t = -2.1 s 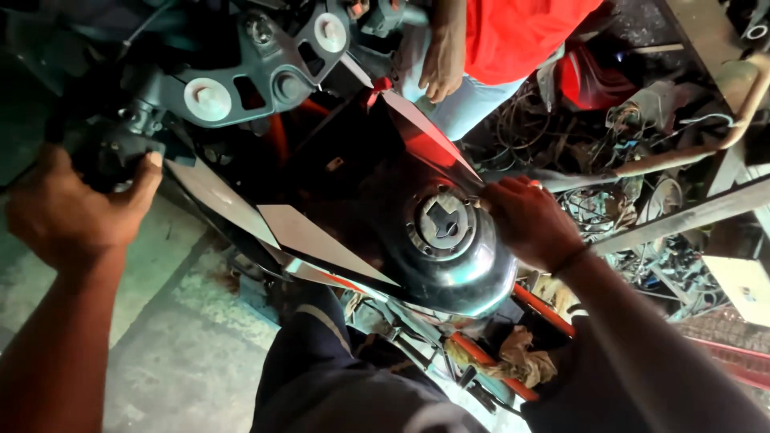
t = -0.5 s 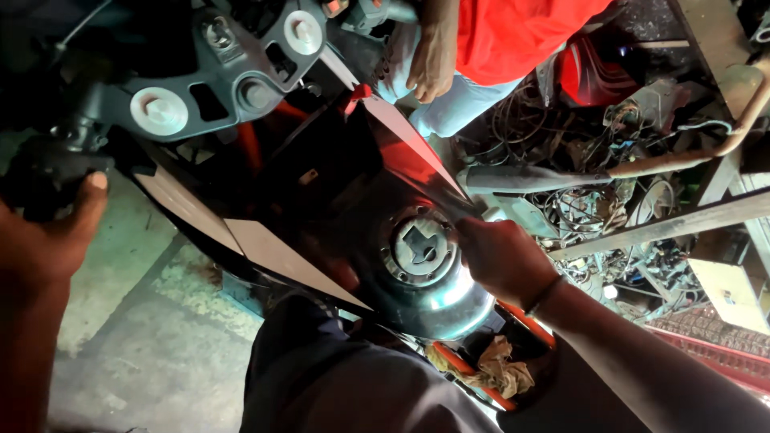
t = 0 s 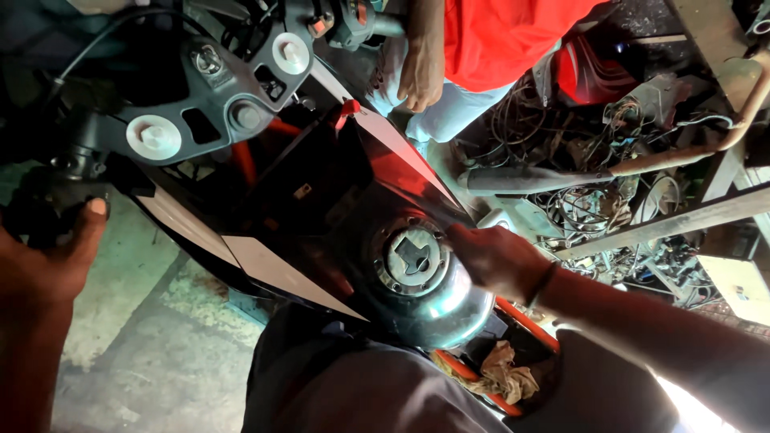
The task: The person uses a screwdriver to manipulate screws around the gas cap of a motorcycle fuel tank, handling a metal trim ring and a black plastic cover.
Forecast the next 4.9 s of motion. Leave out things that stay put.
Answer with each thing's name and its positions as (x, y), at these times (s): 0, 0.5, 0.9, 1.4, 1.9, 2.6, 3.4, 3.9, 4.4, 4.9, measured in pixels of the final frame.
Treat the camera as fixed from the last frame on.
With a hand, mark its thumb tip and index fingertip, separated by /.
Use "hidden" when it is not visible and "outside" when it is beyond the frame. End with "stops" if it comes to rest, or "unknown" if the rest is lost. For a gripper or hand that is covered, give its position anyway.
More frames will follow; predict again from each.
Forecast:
metal L-shaped hex key: (448, 235) (426, 216) (426, 213) (458, 234) (462, 235) (443, 234) (452, 231) (463, 234) (455, 241) (457, 248)
left hand: (95, 217)/(52, 197) (107, 223)/(47, 222) (97, 221)/(41, 226) (89, 226)/(42, 211) (99, 217)/(35, 215) (95, 224)/(25, 225) (106, 218)/(17, 211) (91, 221)/(36, 213) (95, 225)/(35, 215) (97, 230)/(23, 231)
right hand: (459, 252)/(454, 240) (457, 223)/(451, 221) (454, 246)/(436, 221) (459, 237)/(450, 219) (469, 236)/(469, 234) (466, 227)/(446, 227) (461, 248)/(454, 229) (463, 238)/(473, 241) (455, 245)/(457, 238) (456, 259)/(441, 244)

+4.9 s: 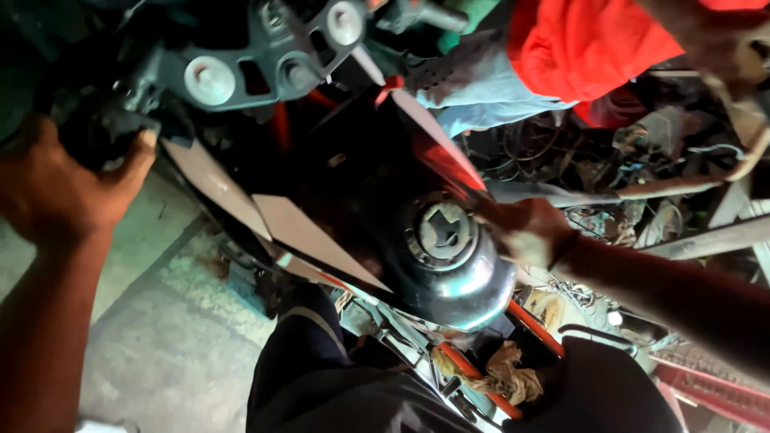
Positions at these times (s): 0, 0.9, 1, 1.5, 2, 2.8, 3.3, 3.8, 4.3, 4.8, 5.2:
metal L-shaped hex key: (480, 218) (466, 202) (467, 204) (470, 214) (502, 232) (482, 243) (473, 222) (479, 217) (481, 211) (480, 214) (473, 210)
left hand: (137, 156)/(69, 143) (114, 153)/(67, 122) (107, 154)/(71, 118) (125, 155)/(51, 144) (148, 142)/(70, 131) (144, 146)/(63, 133) (141, 151)/(67, 132) (159, 151)/(84, 134) (158, 137)/(84, 131) (131, 145)/(63, 140) (135, 151)/(68, 145)
right hand: (479, 228)/(465, 213) (463, 201)/(456, 195) (470, 212)/(458, 204) (474, 218)/(465, 217) (504, 216)/(489, 233) (471, 209)/(464, 233) (474, 208)/(472, 236) (496, 221)/(474, 217) (482, 223)/(469, 203) (483, 212)/(488, 209) (484, 217)/(460, 199)

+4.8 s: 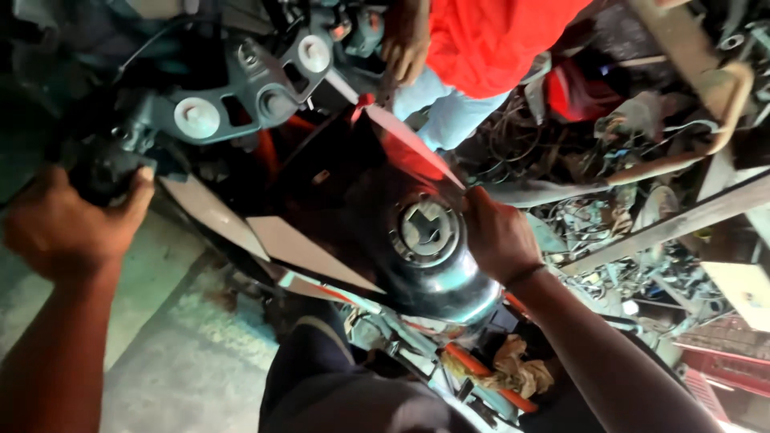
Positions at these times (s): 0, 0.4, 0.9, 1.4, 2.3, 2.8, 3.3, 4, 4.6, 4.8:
metal L-shaped hex key: (463, 209) (458, 207) (450, 199) (452, 199) (475, 216) (466, 211) (452, 204) (448, 200) (466, 206) (466, 210)
right hand: (466, 206)/(470, 204) (469, 212)/(444, 198) (471, 193)/(464, 190) (462, 204)/(450, 182) (465, 207)/(464, 199) (481, 218)/(461, 206) (471, 194)/(441, 199) (468, 191)/(436, 203) (479, 206)/(457, 198) (469, 203)/(461, 198)

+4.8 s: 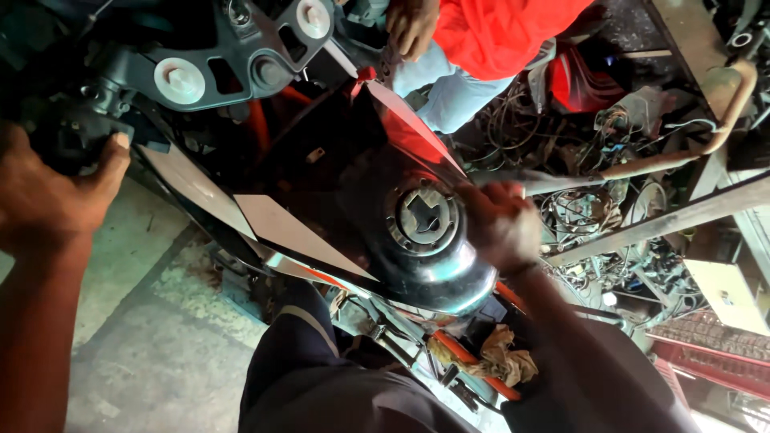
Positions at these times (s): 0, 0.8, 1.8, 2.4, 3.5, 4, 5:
metal L-shaped hex key: (461, 198) (455, 211) (440, 223) (442, 224) (446, 225) (435, 198) (422, 244)
left hand: (110, 164)/(48, 162) (105, 165)/(41, 169) (323, 198)/(325, 178) (445, 216)/(443, 205) (457, 223)/(447, 208) (445, 195)/(414, 211) (426, 221)/(431, 221)
right hand: (464, 192)/(456, 186) (453, 197)/(452, 198) (445, 217)/(431, 225) (442, 243)/(428, 255) (454, 235)/(436, 240) (431, 187)/(451, 199) (414, 280)/(426, 248)

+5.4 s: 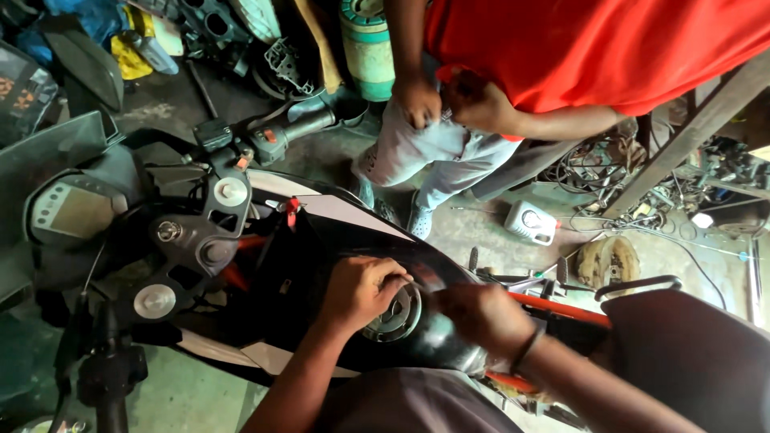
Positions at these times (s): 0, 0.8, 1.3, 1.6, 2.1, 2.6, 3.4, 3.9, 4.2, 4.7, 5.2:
metal L-shaped hex key: (415, 286) (430, 264) (411, 259) (420, 257) (430, 265) (416, 264) (403, 251) (398, 253) (390, 249) (393, 249) (415, 249)
left hand: (407, 278)/(404, 275) (419, 273)/(409, 269) (424, 272)/(409, 273) (429, 271)/(416, 271) (425, 267)/(422, 260) (423, 270)/(422, 258) (433, 258)/(421, 263) (425, 264)/(414, 263) (420, 258)/(407, 262) (423, 260)/(408, 266) (428, 262)/(416, 257)
right hand: (453, 311)/(434, 301) (451, 254)/(454, 257) (407, 215)/(407, 225) (414, 226)/(424, 229) (470, 295)/(441, 282) (448, 276)/(434, 277) (399, 249)/(378, 246) (406, 256)/(387, 248) (407, 259)/(389, 244) (410, 258)/(381, 240) (425, 248)/(418, 225)

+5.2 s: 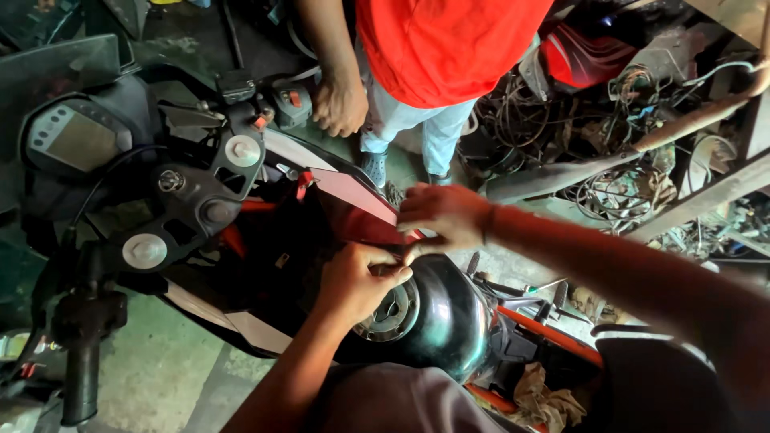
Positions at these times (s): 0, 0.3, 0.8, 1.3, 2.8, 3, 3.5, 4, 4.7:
metal L-shaped hex key: (402, 256) (421, 283) (407, 277) (406, 277) hidden hidden (252, 320) (262, 369) (277, 337)
left hand: (412, 273)/(401, 264) (408, 280)/(404, 270) (400, 278)/(396, 277) (407, 280)/(401, 275) (415, 284)/(400, 289) (427, 277)/(415, 282) (248, 298)/(247, 301) (262, 347)/(257, 351) (281, 320)/(284, 329)
right hand: (412, 257)/(410, 232) (421, 282)/(442, 296) (416, 291)/(420, 281) (415, 304)/(419, 276) (399, 326)/(439, 252) (414, 324)/(426, 276) (396, 312)/(402, 263) (423, 377)/(438, 329) (373, 315)/(381, 273)

